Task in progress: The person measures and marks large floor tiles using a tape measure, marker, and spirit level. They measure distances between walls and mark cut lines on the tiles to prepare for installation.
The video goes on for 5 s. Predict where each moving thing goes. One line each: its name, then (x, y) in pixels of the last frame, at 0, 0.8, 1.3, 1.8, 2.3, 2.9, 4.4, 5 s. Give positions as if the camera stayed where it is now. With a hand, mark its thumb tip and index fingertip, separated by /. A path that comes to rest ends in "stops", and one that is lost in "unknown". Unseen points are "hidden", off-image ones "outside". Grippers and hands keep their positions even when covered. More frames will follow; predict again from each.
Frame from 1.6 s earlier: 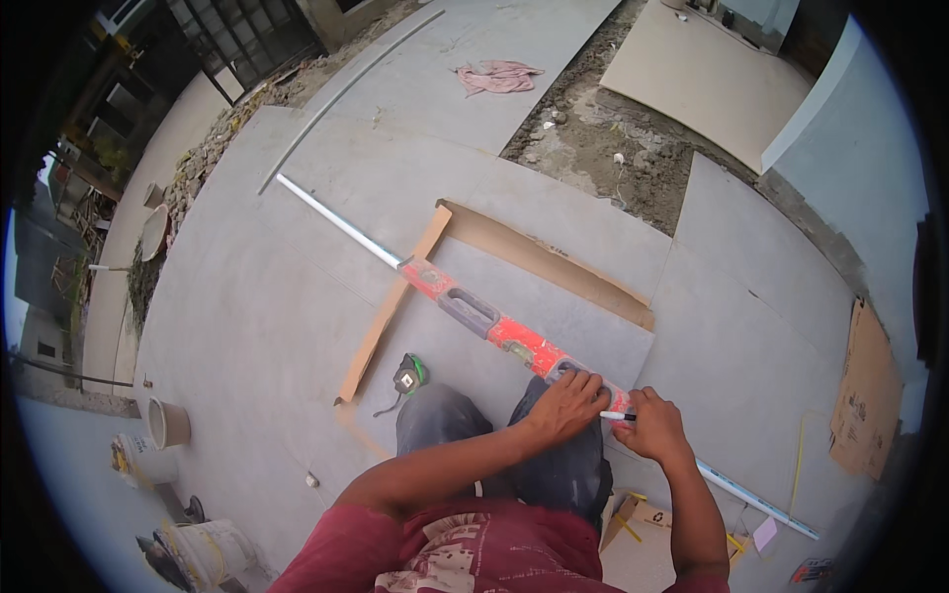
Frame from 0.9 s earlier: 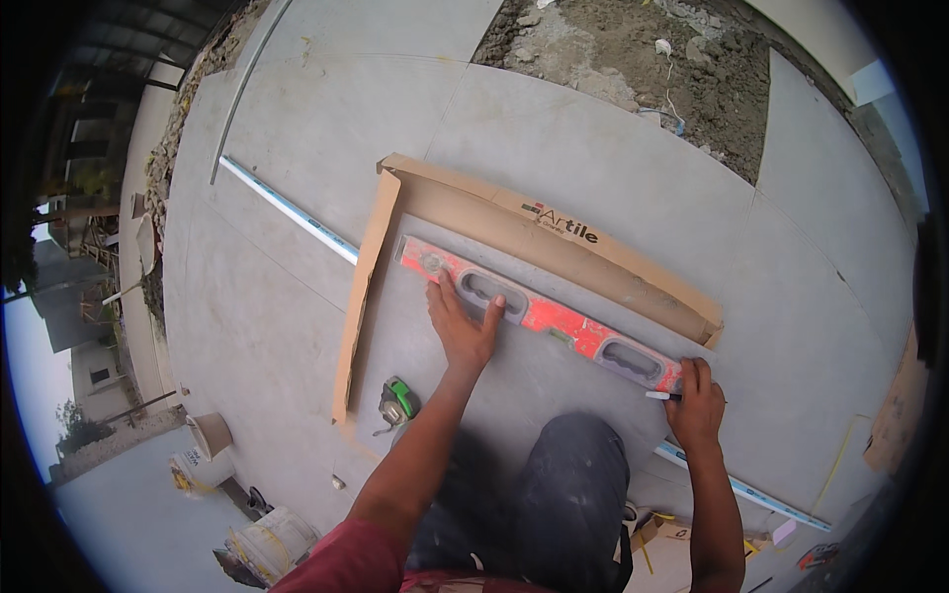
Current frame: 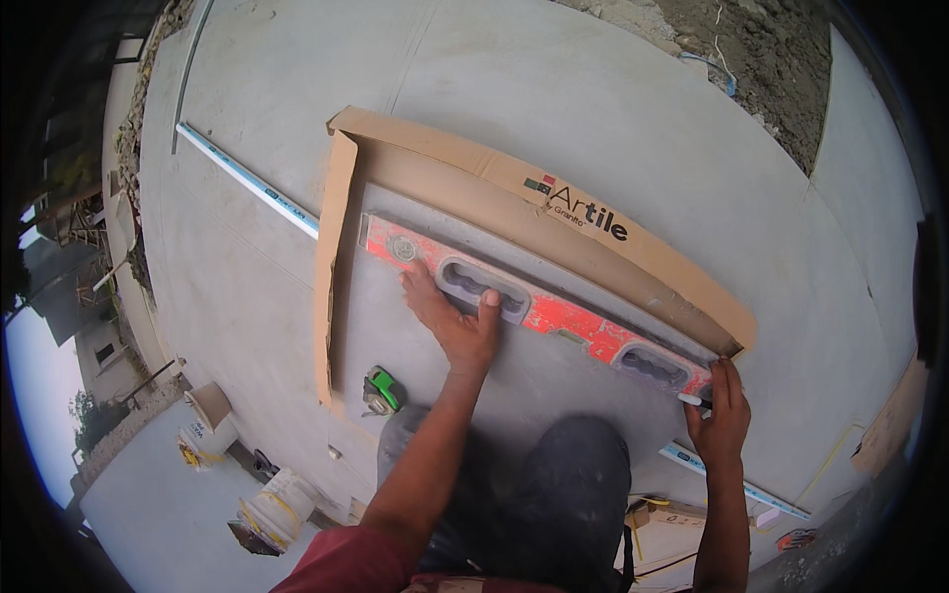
black marker with white end: (697, 402) (701, 399) (700, 402) (704, 399) (708, 396) (707, 399) (715, 385) (578, 316)
right hand: (691, 404)/(716, 363) (692, 400)/(718, 364) (691, 403)/(717, 368) (693, 399)/(719, 363) (693, 398)/(719, 362) (691, 399)/(719, 364) (700, 381)/(717, 339) (568, 316)/(563, 292)

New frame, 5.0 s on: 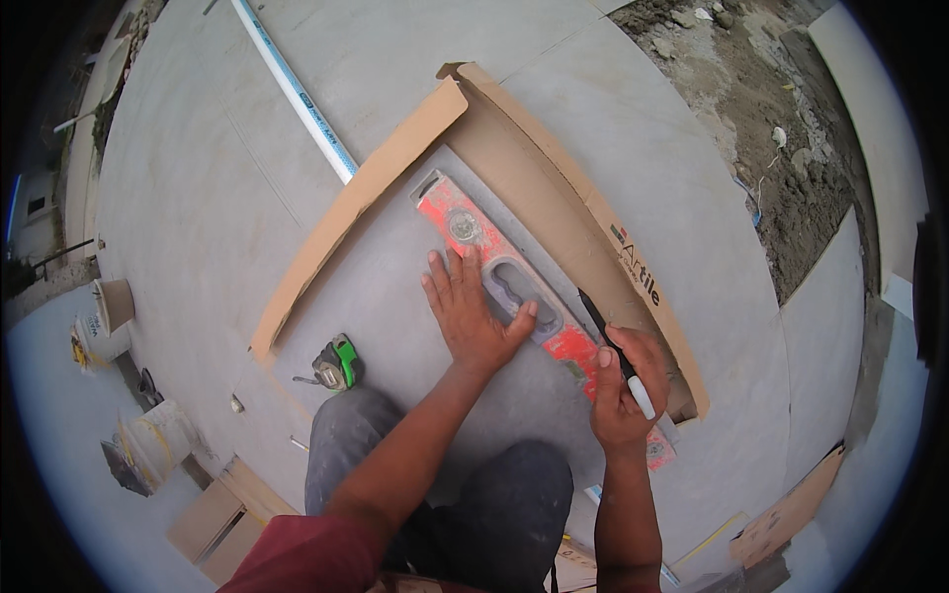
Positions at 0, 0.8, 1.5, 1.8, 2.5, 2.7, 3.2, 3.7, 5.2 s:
red spirit level: (565, 338) (561, 341) (545, 333) (547, 327) (553, 340) (556, 341) (562, 341) (558, 339) (366, 278)
black marker with white end: (617, 356) (640, 367) (582, 312) (548, 267) (582, 306) (597, 323) (610, 340) (651, 390) (594, 497)
right hand: (605, 353)/(613, 332) (631, 364)/(638, 347) (573, 308)/(578, 293) (538, 269)/(542, 256) (573, 305)/(575, 292) (588, 326)/(591, 313) (599, 337)/(602, 326) (625, 379)/(639, 368) (580, 494)/(613, 477)

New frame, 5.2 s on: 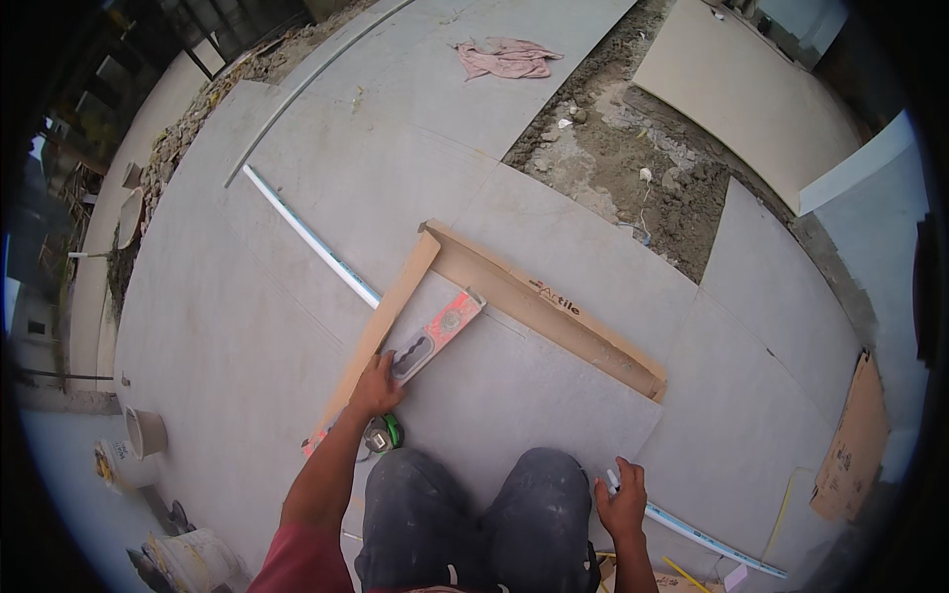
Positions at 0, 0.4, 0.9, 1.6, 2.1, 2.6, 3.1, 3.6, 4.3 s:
black marker with white end: (612, 482) (603, 466) (609, 469) (610, 466) (599, 473) (580, 432) (476, 332) (474, 326) (504, 359)
left hand: (398, 389)/(389, 353) (405, 372)/(382, 339) (402, 390)/(376, 363) (415, 394)/(390, 369) stops
right hand: (599, 483)/(620, 460) (587, 468)/(605, 445) (593, 470)/(608, 448) (593, 469)/(608, 447) (583, 473)/(596, 454) (573, 412)/(576, 399) (468, 334)/(475, 312) (466, 327)/(473, 308) (494, 368)/(499, 345)

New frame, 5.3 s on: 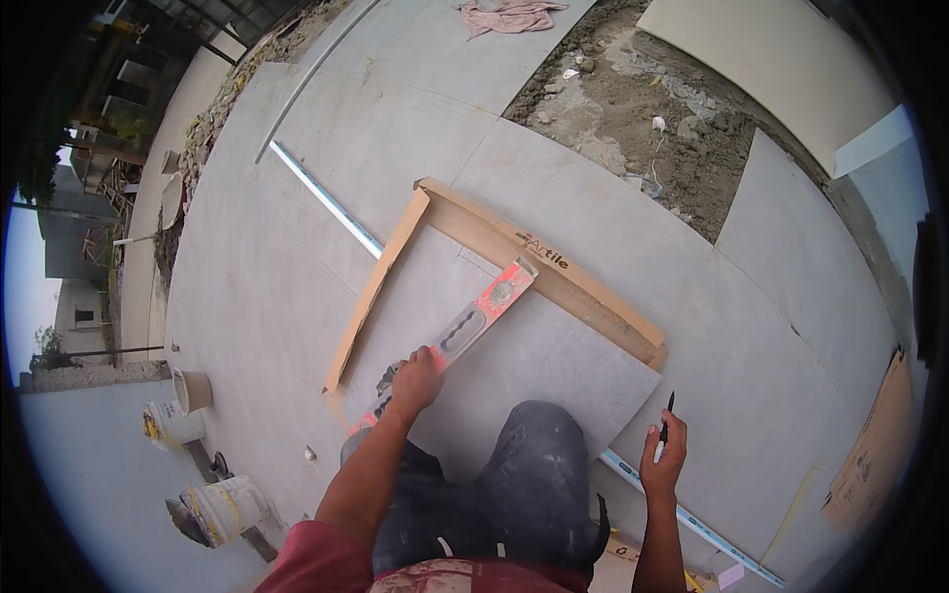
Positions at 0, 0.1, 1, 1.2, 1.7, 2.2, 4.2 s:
red spirit level: (436, 360) (436, 380) (452, 362) stops
black marker with white end: (664, 427) (661, 427) (620, 399) (616, 399) (613, 397) (606, 393) (590, 386)
left hand: (440, 381)/(423, 359) (443, 396)/(425, 376) (459, 379)/(439, 354) stops
right hand: (654, 430)/(664, 412) (652, 430)/(661, 412) (610, 407)/(616, 386) (606, 405)/(611, 385) (603, 403)/(608, 384) (596, 399)/(601, 379) (581, 392)/(584, 372)

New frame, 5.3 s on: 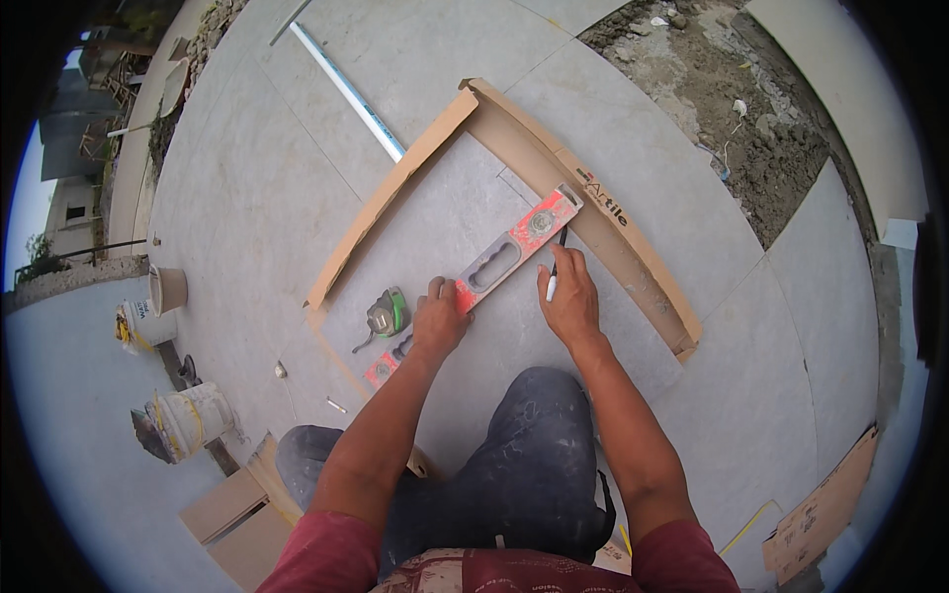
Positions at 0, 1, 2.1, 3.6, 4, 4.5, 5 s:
red spirit level: (464, 296) (463, 295) (455, 355) stops
black marker with white end: (556, 265) (538, 386) (540, 341) (413, 467) (404, 471) (408, 474) (370, 542)
small white marker cap: hidden hidden hidden hidden hidden (398, 466) (364, 484)
left hand: (468, 319)/(448, 282) (450, 325)/(437, 299) (389, 460)/(362, 426) (409, 494)/(404, 456) (395, 480)/(394, 459) (392, 472)/(393, 460) (348, 481)/(364, 485)
right hand: (545, 269)/(554, 247) (524, 395)/(533, 371) (528, 347)/(527, 321) (429, 480)/(422, 465) (414, 486)/(414, 470) (413, 490)/(414, 475) (378, 555)/(387, 544)

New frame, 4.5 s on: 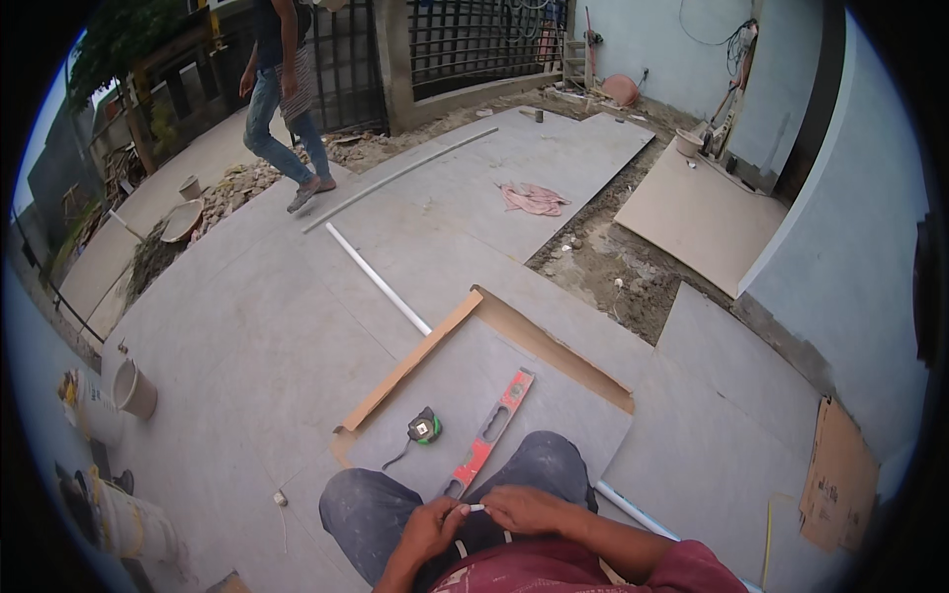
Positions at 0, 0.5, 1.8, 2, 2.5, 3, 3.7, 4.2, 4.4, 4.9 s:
black marker with white end: (477, 507) (514, 450) (493, 518) (565, 450) hidden hidden hidden hidden hidden hidden
small white marker cap: (464, 508) (462, 486) (461, 501) hidden hidden hidden hidden hidden hidden hidden
left hand: (462, 511)/(456, 511) (446, 488)/(458, 493) (450, 498)/(449, 495) (451, 518)/(450, 515) (491, 586)/(508, 568) unknown
right hand: (487, 512)/(483, 505) (528, 439)/(532, 427) (497, 512)/(500, 519) (566, 468)/(565, 469) (604, 515)/(614, 517) (529, 486)/(539, 453) (525, 483)/(535, 447) (530, 475)/(535, 443) stops

